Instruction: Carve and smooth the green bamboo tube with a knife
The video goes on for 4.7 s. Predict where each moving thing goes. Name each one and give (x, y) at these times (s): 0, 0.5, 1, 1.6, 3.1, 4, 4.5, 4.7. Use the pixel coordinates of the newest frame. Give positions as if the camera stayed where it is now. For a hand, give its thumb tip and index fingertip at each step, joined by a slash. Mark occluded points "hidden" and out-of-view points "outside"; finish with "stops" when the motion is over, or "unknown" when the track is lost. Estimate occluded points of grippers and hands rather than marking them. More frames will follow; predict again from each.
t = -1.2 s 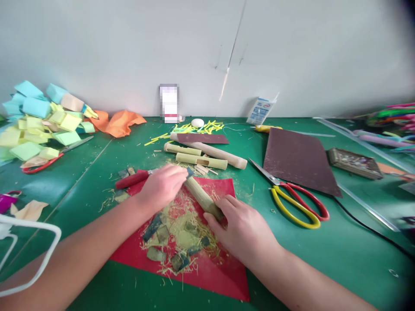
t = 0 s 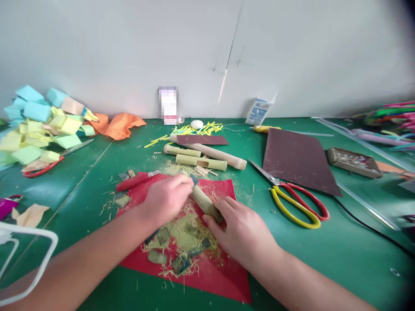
small dark sandpaper piece: (194, 181) (198, 187) (187, 175) (187, 177) (206, 197) (186, 172) (198, 187) (182, 173)
left hand: (188, 189)/(194, 185) (196, 198)/(201, 191) (187, 186)/(197, 183) (188, 188)/(197, 186) (191, 196)/(203, 191) (180, 177)/(188, 174) (189, 191)/(200, 188) (185, 186)/(195, 183)

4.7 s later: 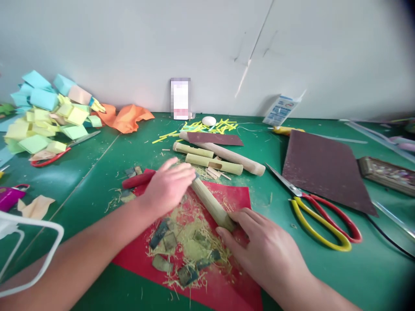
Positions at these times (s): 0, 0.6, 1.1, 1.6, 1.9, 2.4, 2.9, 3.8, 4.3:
small dark sandpaper piece: (195, 176) (197, 176) (200, 179) (201, 181) (203, 184) (229, 216) (195, 176) (204, 186) (226, 215)
left hand: (199, 191)/(209, 188) (200, 192)/(209, 190) (197, 185)/(203, 181) (197, 186)/(205, 183) (202, 196)/(212, 190) (211, 212)/(222, 208) (199, 192)/(208, 190) (200, 197)/(212, 195) (206, 207)/(218, 205)
right hand: (224, 225)/(231, 224) (224, 225)/(234, 228) (224, 227)/(235, 230) stops

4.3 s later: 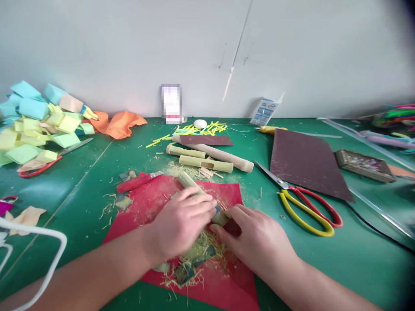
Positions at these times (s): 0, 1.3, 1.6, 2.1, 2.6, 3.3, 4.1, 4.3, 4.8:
small dark sandpaper piece: (217, 210) (217, 208) (215, 208) (195, 185) (199, 189) (186, 176) (198, 187) (210, 206) (186, 177)
left hand: (198, 203)/(210, 201) (199, 204)/(209, 200) (197, 202)/(208, 200) (194, 193)/(202, 193) (196, 198)/(205, 196) (190, 190)/(199, 189) (192, 195)/(201, 194) (194, 200)/(205, 196) (189, 193)/(199, 190)

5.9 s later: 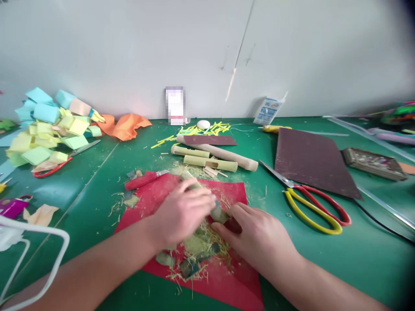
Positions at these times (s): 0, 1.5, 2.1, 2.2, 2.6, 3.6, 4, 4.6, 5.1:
small dark sandpaper piece: (216, 206) (217, 207) (208, 198) (212, 200) (192, 174) (208, 193) (196, 180) (185, 178) (186, 176)
left hand: (200, 199)/(210, 199) (203, 201)/(213, 199) (199, 196)/(210, 195) (200, 198)/(210, 198) (196, 191)/(205, 191) (197, 193)/(207, 191) (190, 176)/(196, 175) (185, 173)/(187, 176) (183, 172)/(187, 174)
right hand: (217, 221)/(232, 224) (217, 219)/(233, 225) (217, 218)/(234, 226) (217, 218)/(235, 226) (218, 219)/(234, 225) (216, 221)/(229, 222) (216, 218)/(228, 223) (231, 212)/(229, 218) (227, 209)/(226, 205)

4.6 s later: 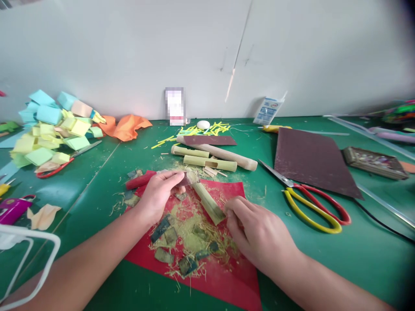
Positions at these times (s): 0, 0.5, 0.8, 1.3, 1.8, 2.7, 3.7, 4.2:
small dark sandpaper piece: (185, 179) (186, 176) (193, 174) (207, 193) (190, 173) (198, 186) (208, 198) (198, 184)
left hand: (185, 174)/(187, 177) (183, 173)/(187, 175) (189, 179)/(197, 174) (196, 194)/(206, 189) (195, 188)/(202, 185) (195, 191)/(203, 189) (198, 197)/(207, 195) (198, 186)/(200, 188)
right hand: (230, 212)/(229, 218) (227, 209)/(226, 205) (215, 221)/(225, 222) (216, 220)/(227, 224) (216, 218)/(228, 225) (216, 218)/(227, 223) (218, 219)/(228, 224) (216, 221)/(227, 223)

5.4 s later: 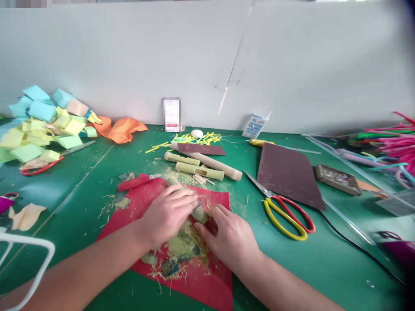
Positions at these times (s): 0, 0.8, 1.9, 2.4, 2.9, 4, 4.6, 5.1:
pale green shaved bamboo tube: (191, 205) (188, 200) (189, 201) (188, 202) (186, 197) stops
small dark sandpaper piece: (197, 204) (197, 205) (189, 193) (188, 193) (175, 180) (184, 191) (176, 179) (175, 177)
left hand: (184, 203)/(195, 200) (183, 205)/(194, 199) (180, 201)/(191, 196) (180, 197)/(190, 195) (173, 195)/(183, 191) (178, 199)/(189, 195) (176, 194)/(186, 190) (174, 191)/(183, 189)

